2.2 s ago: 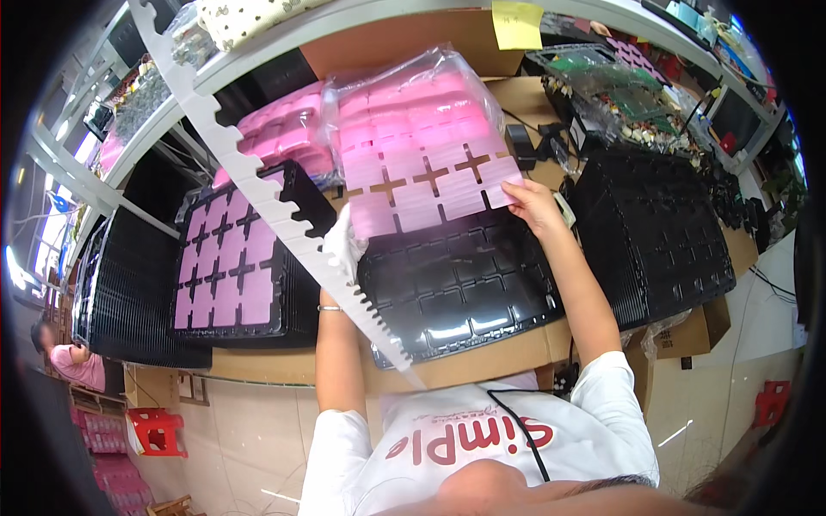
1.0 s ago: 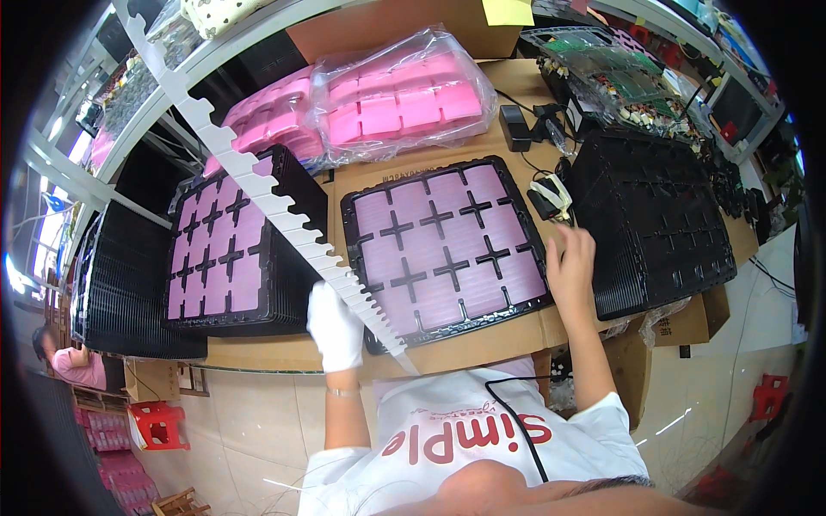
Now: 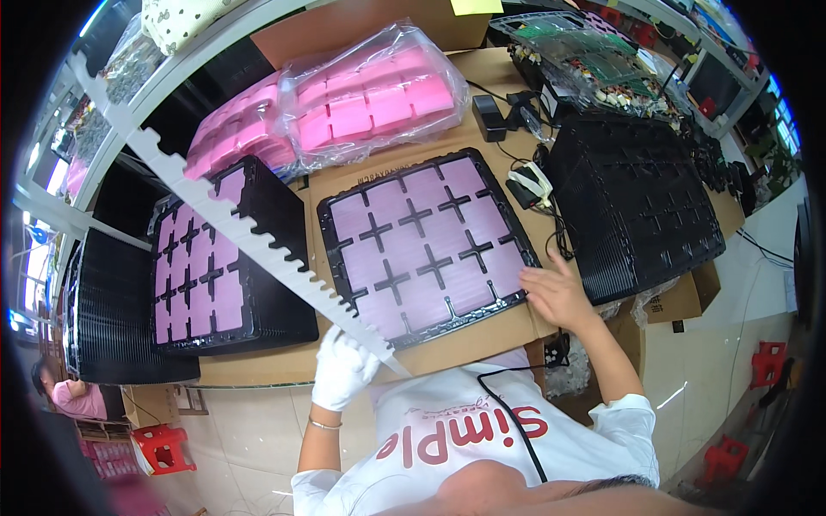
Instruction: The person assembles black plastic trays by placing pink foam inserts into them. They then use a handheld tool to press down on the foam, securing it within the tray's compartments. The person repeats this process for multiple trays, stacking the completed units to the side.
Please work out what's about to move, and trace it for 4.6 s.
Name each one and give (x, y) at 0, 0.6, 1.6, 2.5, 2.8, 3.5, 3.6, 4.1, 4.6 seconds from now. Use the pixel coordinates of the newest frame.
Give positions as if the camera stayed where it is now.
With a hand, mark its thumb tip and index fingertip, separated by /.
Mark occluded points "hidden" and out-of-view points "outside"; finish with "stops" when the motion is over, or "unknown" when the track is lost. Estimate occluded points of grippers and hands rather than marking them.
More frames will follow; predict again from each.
pink foam insert sheet: (422, 245) (419, 240) (194, 261) stops
black plastic tray: (423, 249) (420, 247) (198, 264) stops
long white notched adhesive strip: (232, 226) (232, 226) (232, 226) (287, 230) (282, 235) (262, 218) (260, 217) (254, 224) (270, 235)
small white adhesive tab: hidden hidden hidden hidden (389, 336) (350, 214) (352, 215) (350, 215) hidden
left hand: (377, 350)/(379, 334) (357, 314)/(345, 295) (190, 308)/(168, 290) (383, 317)/(384, 315) (368, 305)/(366, 315) (361, 295)/(362, 297) (364, 296)/(362, 298) (364, 297)/(362, 299) (357, 298)/(359, 300)
right hand: (525, 299)/(520, 283) (530, 267)/(529, 237) (514, 302)/(514, 260) (400, 332)/(401, 326) (401, 344)/(398, 340) (352, 213)/(355, 209) (354, 212)/(357, 209) (352, 215)/(355, 212) (376, 296)/(371, 296)

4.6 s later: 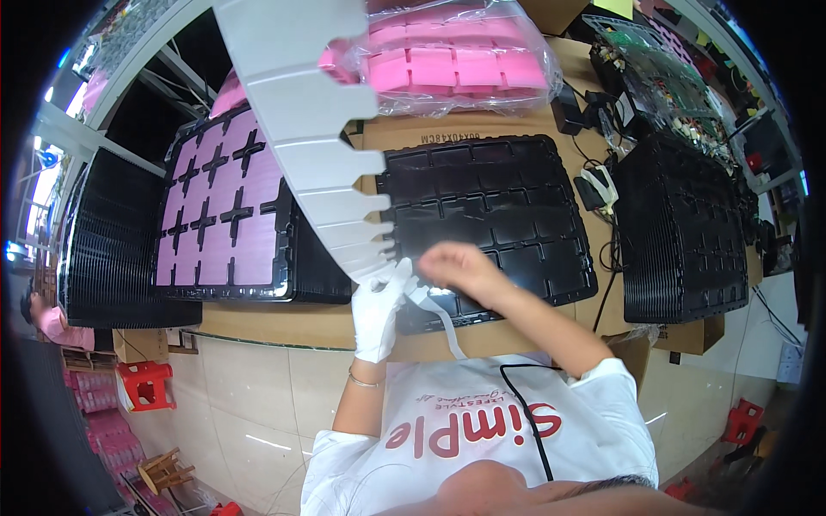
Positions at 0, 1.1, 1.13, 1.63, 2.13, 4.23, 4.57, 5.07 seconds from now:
long white notched adhesive strip: (329, 181) (300, 161) (300, 160) (282, 167) (294, 148) (338, 182) (316, 193) (328, 200)
left hand: (407, 267)/(406, 270) (425, 269)/(419, 269) (425, 269)/(419, 268) (425, 273)/(420, 270) (427, 269)/(423, 269) (417, 292)/(421, 294) (391, 301)/(393, 308) (407, 305)/(404, 312)
right hand: (426, 268)/(419, 267) (531, 155)/(536, 153) (531, 155)/(536, 153) (528, 160)/(532, 158) (529, 148)/(534, 148) (438, 308)/(441, 302) (431, 314)/(431, 309) (424, 299)/(426, 289)

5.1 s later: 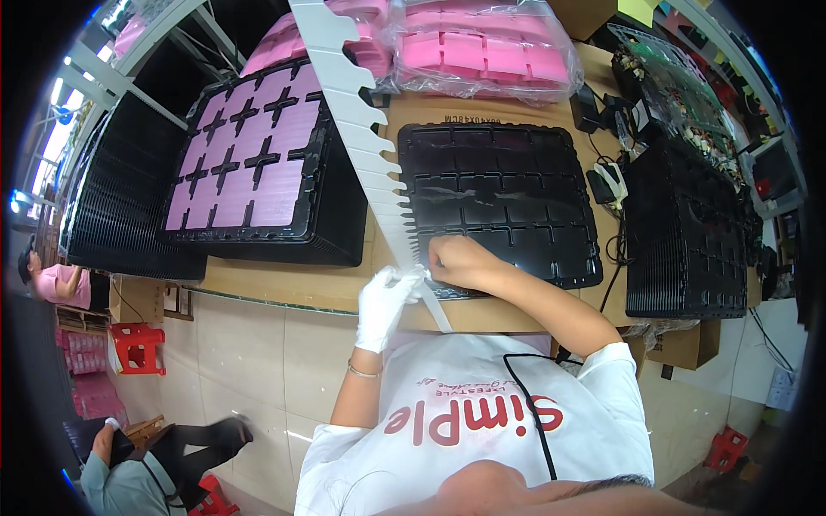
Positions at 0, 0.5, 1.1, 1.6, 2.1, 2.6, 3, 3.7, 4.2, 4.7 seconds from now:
long white notched adhesive strip: (361, 148) (371, 143) (345, 147) (365, 138) (434, 112) (406, 177) (406, 165) (408, 160) (411, 160) (414, 153)
small white adhesive tab: hidden hidden hidden hidden (511, 291) (572, 263) (570, 264) (569, 263) (569, 263) hidden
left hand: (418, 272)/(414, 280) (416, 271)/(413, 278) (407, 268)/(405, 276) (441, 270)/(440, 264) (494, 252)/(488, 248) (469, 262)/(466, 258) (469, 263)/(464, 259) (472, 265)/(469, 261) (473, 266)/(471, 262) (471, 285)/(466, 278)
right hand: (434, 270)/(437, 262) (434, 270)/(438, 263) (442, 276)/(444, 271) (470, 271)/(461, 273) (525, 291)/(529, 288) (575, 259)/(581, 258) (575, 260)/(580, 259) (572, 260)/(578, 260) (571, 261)/(577, 259) (606, 357)/(612, 356)

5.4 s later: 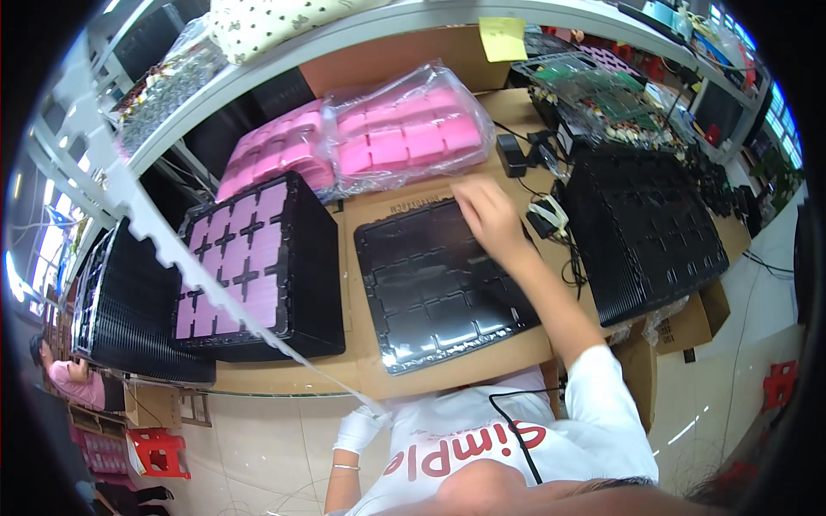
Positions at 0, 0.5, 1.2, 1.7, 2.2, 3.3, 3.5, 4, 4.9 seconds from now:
pink foam insert sheet: (407, 139) (405, 140) (421, 159) (442, 226) (456, 271) (455, 279) (459, 278) (458, 274) (337, 213)
black plastic tray: (447, 281) (447, 281) (447, 281) (447, 281) (447, 281) (447, 281) (447, 281) (459, 277) (338, 217)
long white notched adhesive strip: (213, 290) (308, 224) stops
left hand: (391, 416)/(376, 417) (355, 380)/(349, 381) (319, 210)/(373, 204) (389, 283)/(386, 304) (403, 327)/(390, 355) (400, 259)/(384, 246) (401, 247)/(387, 237) (410, 366)/(411, 352) (221, 272)/(204, 261)
right hand: (464, 204)/(461, 193) (437, 146)/(440, 140) (486, 160)/(509, 142) (524, 241)/(527, 234) (533, 286)/(542, 265) (493, 226)/(495, 209) (494, 219)/(495, 203) (551, 321)/(547, 305) (562, 306)/(561, 269)

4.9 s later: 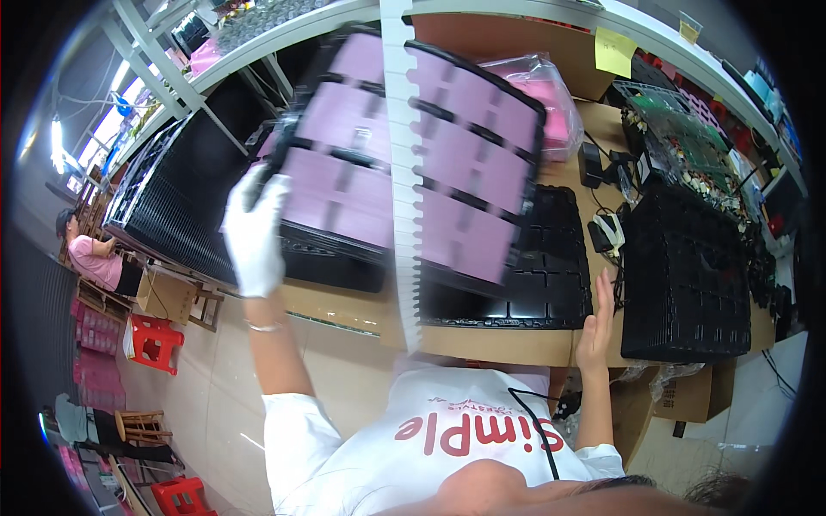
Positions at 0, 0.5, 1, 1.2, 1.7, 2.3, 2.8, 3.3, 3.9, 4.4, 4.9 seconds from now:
pink foam insert sheet: (407, 161) (296, 176) stops
black plastic tray: (407, 165) (299, 181) stops
long white notched adhesive strip: (404, 181) (404, 181) (404, 181) (404, 181) (400, 185) (389, 184) (390, 181) (353, 179) (407, 180) (388, 178) (364, 173)
small white adhesive tab: hidden hidden hidden hidden hidden hidden (446, 313) (449, 211) hidden hidden hidden
left hand: (282, 183)/(266, 171) (235, 211)/(221, 199) (353, 229)/(355, 205) (353, 225)/(356, 200) (413, 297)/(413, 301) (425, 291)/(429, 292) (436, 297)/(439, 293) (425, 280)/(428, 278) (438, 286)/(439, 286) (437, 285)/(439, 284) (432, 283)/(433, 280)
right hand: (592, 312)/(600, 277) (564, 309)/(568, 279) (546, 313)/(549, 283) (546, 312)/(548, 285) (436, 337)/(433, 324) (445, 322)/(444, 314) (452, 319)/(455, 313) (451, 210)/(455, 209) (446, 202)/(453, 200) (446, 206)/(449, 203) (444, 196)/(450, 191)

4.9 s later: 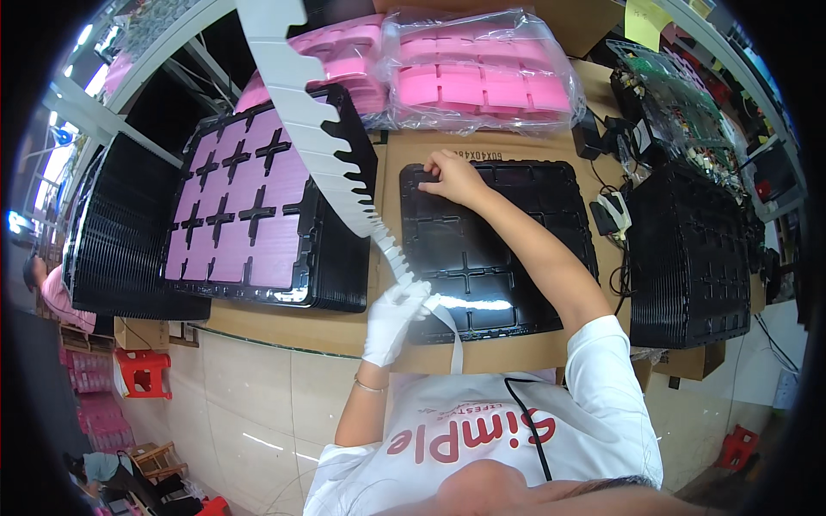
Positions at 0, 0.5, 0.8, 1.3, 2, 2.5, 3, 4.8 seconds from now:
long white notched adhesive strip: (327, 168) (356, 163) (373, 163) (385, 162) (333, 168) (321, 191) (369, 183) (311, 175)
left hand: (425, 290)/(424, 284) (427, 290)/(428, 287) (429, 290)/(428, 284) (430, 289)/(430, 288) (440, 290)/(438, 284) (411, 314)/(411, 316) (419, 314)/(416, 322) (443, 283)/(439, 284)
right hand: (425, 180)/(432, 173) (426, 185)/(434, 181) (427, 185)/(433, 181) (428, 185)/(430, 182) (453, 301)/(454, 297) (438, 316)/(441, 311) (436, 316)/(442, 306) (550, 178)/(554, 179)

